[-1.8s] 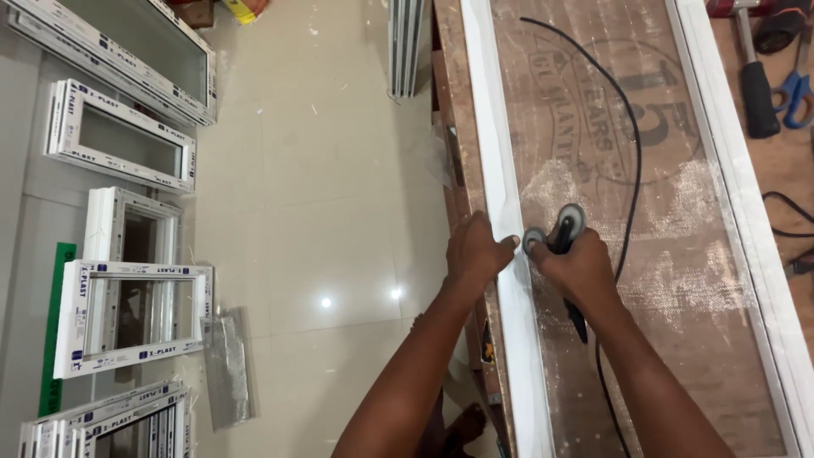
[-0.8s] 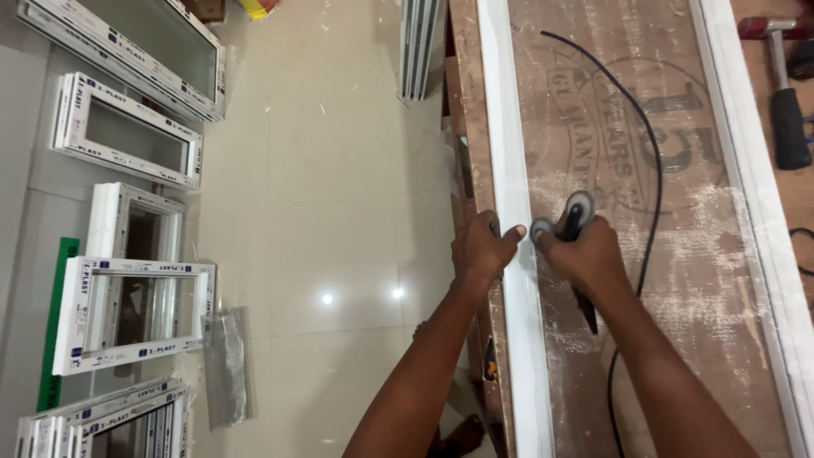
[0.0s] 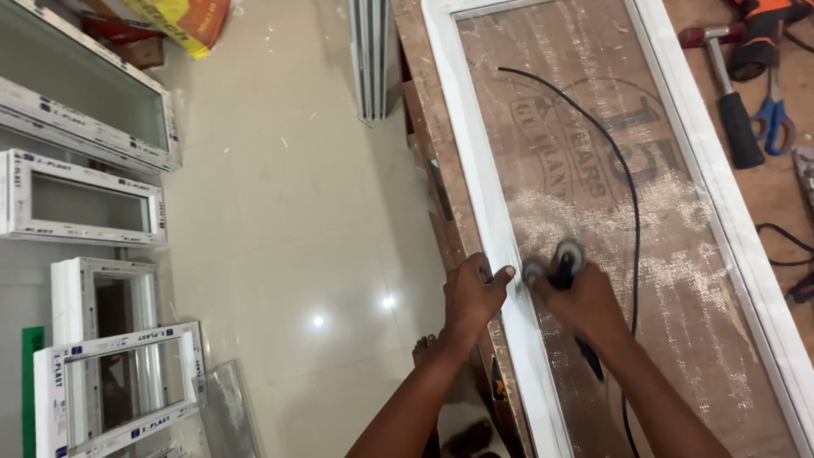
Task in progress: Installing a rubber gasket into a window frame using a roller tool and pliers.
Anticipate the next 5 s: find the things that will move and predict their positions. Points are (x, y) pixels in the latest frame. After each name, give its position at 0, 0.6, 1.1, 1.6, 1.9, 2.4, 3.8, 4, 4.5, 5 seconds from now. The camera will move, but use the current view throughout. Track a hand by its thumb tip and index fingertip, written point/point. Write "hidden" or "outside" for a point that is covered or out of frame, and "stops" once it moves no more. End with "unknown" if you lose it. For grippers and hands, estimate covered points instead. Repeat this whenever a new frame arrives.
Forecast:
black two-wheeled spline roller: (562, 276) (582, 372) (564, 322) (550, 271) (546, 284) (552, 290) (542, 237) (543, 244) (542, 214) (538, 220)
small metal pliers: (485, 272) (481, 271) (473, 260) (475, 266) (469, 251) (472, 237) (470, 216) (469, 215) (467, 206) (466, 198)
left hand: (514, 270)/(491, 283) (510, 264)/(486, 282) (499, 256)/(481, 268) (502, 263)/(483, 278) (501, 252)/(473, 257) (504, 237)/(477, 247) (503, 218)/(479, 219) (500, 217)/(477, 220) (501, 223)/(477, 220) (496, 198)/(470, 205)
right hand: (533, 284)/(552, 293) (554, 369)/(570, 373) (533, 322)/(542, 314) (521, 279)/(540, 289) (521, 291)/(541, 300) (526, 287)/(543, 293) (516, 244)/(532, 253) (517, 246)/(534, 254) (513, 225)/(531, 232) (510, 224)/(529, 232)

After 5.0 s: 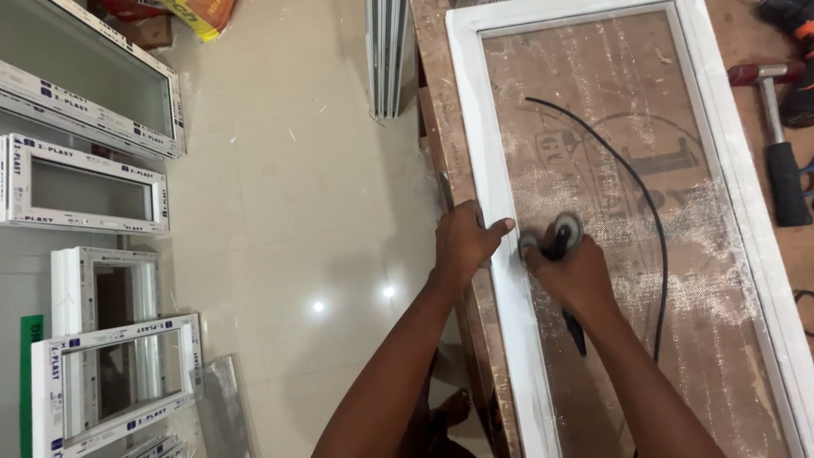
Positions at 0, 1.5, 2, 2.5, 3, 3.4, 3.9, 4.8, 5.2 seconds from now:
black two-wheeled spline roller: (556, 251) (550, 225) (548, 190) (553, 191) (552, 185) (548, 172) (549, 176) (547, 170) (542, 141)
small metal pliers: (481, 220) (475, 185) (478, 191) (486, 193) (478, 158) (474, 158) (473, 160) (470, 149) (469, 137)
left hand: (513, 223)/(485, 228) (510, 189)/(487, 194) (513, 194)/(496, 191) (515, 200)/(494, 202) (509, 161)/(484, 170) (507, 160)/(485, 169) (503, 163)/(479, 161) (502, 146)/(479, 154) (499, 137)/(471, 153)
right hand: (526, 253)/(545, 262) (525, 228)/(543, 240) (521, 194)/(540, 198) (527, 195)/(546, 196) (525, 190)/(542, 195) (519, 178)/(538, 183) (518, 182)/(541, 189) (516, 171)/(536, 169) (514, 150)/(532, 155)

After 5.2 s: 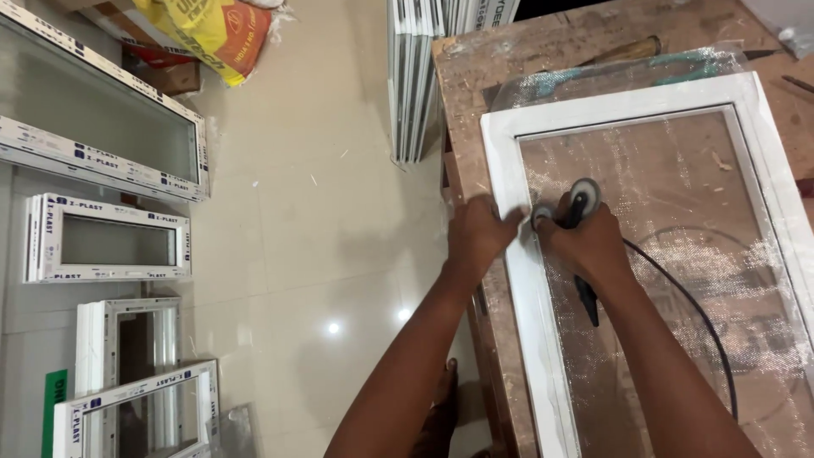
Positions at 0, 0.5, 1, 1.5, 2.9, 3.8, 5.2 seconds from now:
black two-wheeled spline roller: (570, 218) (563, 206) (564, 200) (558, 183) (550, 156) (554, 156) outside
small metal pliers: (495, 210) (488, 193) (488, 180) (487, 167) hidden hidden (489, 262)
left hand: (525, 212)/(496, 225) (522, 192)/(493, 211) (518, 195)/(488, 202) (519, 166)/(491, 182) (508, 144)/(486, 165) (503, 134)/(488, 160) (523, 266)/(489, 249)
right hand: (541, 225)/(559, 230) (536, 215)/(557, 223) (532, 205)/(552, 215) (530, 190)/(550, 200) (522, 156)/(543, 165) (521, 159)/(543, 163) outside

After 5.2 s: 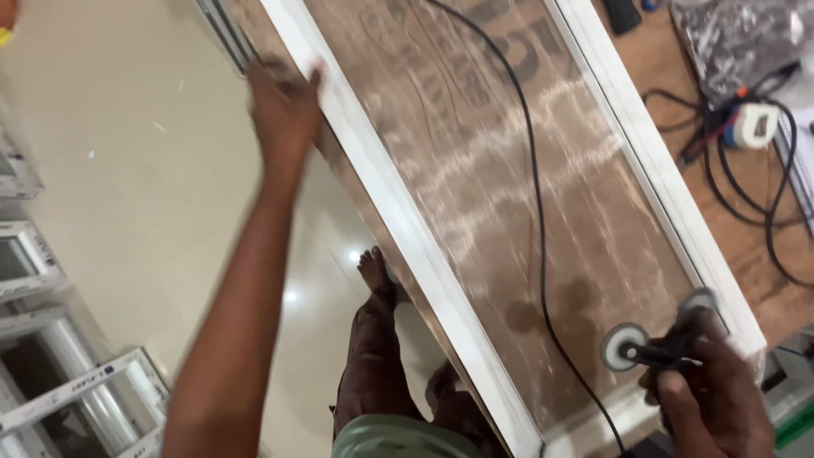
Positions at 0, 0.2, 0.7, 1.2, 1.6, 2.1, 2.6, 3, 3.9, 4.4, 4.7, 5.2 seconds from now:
black two-wheeled spline roller: (664, 355) (675, 417) (574, 433) (563, 421) (562, 414) (557, 401) (572, 421) (556, 394) (543, 379) (537, 366) (537, 360) (518, 326)
small metal pliers: (287, 84) (408, 294) (454, 372) (454, 363) (454, 360) (453, 356) (451, 355) (450, 352) (455, 342) (449, 340) (438, 310) (432, 307)
left hand: (322, 74)/(283, 70) (453, 291)/(402, 265) (518, 391)/(484, 389) (505, 379)/(484, 387) (510, 371)/(487, 381) (501, 372)/(483, 385) (506, 371)/(485, 383) (495, 363)/(480, 377) (485, 344)/(468, 352) (490, 341)/(468, 349) (470, 310)/(455, 318) (466, 313)/(450, 319)
right hand: (662, 378)/(686, 330) (655, 424)/(701, 382) (558, 444)/(564, 423) (543, 427)/(552, 412) (538, 421)/(547, 406) (532, 404)/(556, 408) (543, 423)/(556, 423) (530, 396)/(544, 402) (517, 383)/(521, 374) (513, 372)/(521, 366) (512, 365)/(520, 356) (494, 334)/(504, 332)

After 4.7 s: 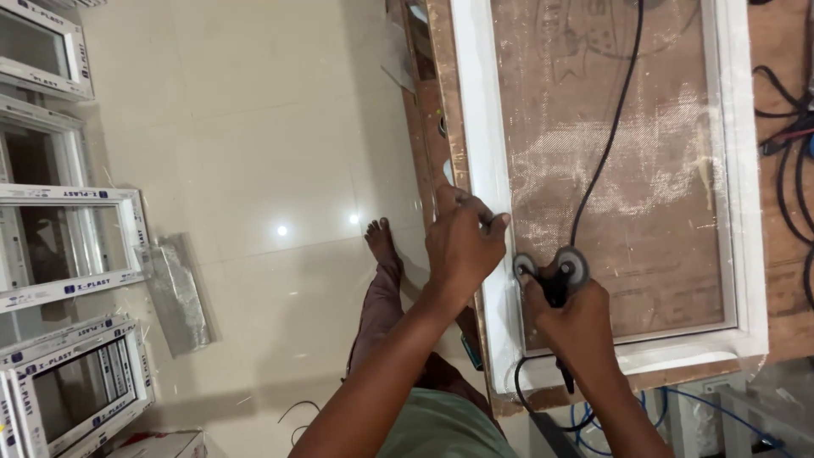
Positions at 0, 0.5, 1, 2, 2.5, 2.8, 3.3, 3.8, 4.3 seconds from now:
black two-wheeled spline roller: (553, 284) (545, 249) (559, 323) (555, 319) (552, 289) (548, 275) (545, 232) (537, 194) (539, 197)
small metal pliers: (473, 212) (469, 207) (468, 197) (467, 200) (467, 196) (470, 200) (464, 165) (462, 168) (460, 161)
left hand: (505, 219)/(486, 225) (500, 221)/(481, 225) (508, 205)/(485, 216) (510, 208)/(484, 222) (507, 206)/(483, 218) (501, 207)/(481, 216) (495, 171)/(473, 180) (492, 174)/(470, 183) (489, 178)/(471, 182)
right hand: (529, 281)/(536, 280) (519, 250)/(527, 254) (530, 320)/(543, 326) (528, 316)/(547, 321) (527, 289)/(541, 287) (520, 263)/(537, 267) (515, 231)/(532, 237) (508, 191)/(527, 194) (507, 196)/(526, 199)

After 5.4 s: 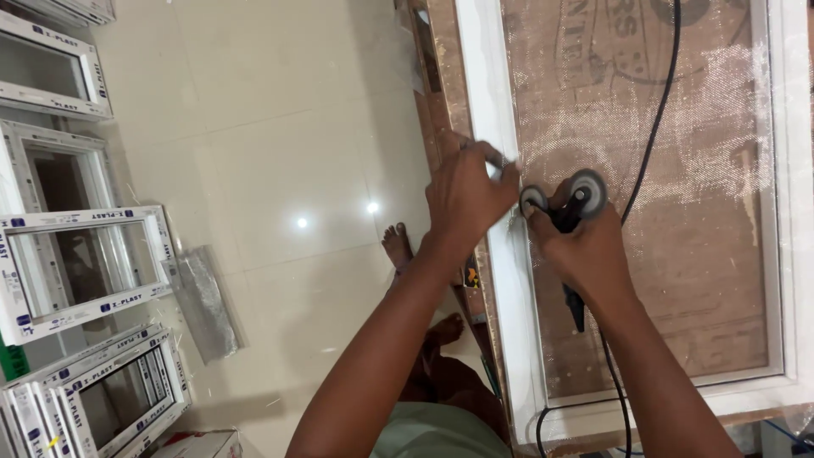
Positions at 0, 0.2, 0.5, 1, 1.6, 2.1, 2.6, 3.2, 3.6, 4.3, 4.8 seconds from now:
black two-wheeled spline roller: (565, 215) (566, 210) (565, 200) (561, 165) (569, 242) (573, 322) (564, 215) (557, 193) (563, 204) (566, 229) (561, 209)
small metal pliers: (481, 156) (482, 145) (481, 148) (480, 151) (478, 148) (478, 142) (481, 147) (479, 134) (477, 134) (484, 136) (490, 159)
left hand: (519, 165)/(498, 170) (509, 147)/(488, 158) (508, 148)/(486, 156) (510, 150)/(488, 158) (514, 150)/(488, 163) (513, 147)/(488, 163) (522, 148)/(495, 159) (509, 133)/(488, 141) (518, 134)/(492, 147) (522, 143)/(495, 158) (520, 169)/(495, 172)
right hand: (530, 211)/(549, 218) (532, 205)/(553, 212) (530, 188)/(553, 192) (528, 168)/(551, 171) (539, 231)/(554, 234) (544, 310)/(556, 318) (533, 203)/(549, 212) (524, 184)/(542, 187) (535, 194)/(552, 194) (536, 220)/(550, 229) (535, 203)/(556, 217)

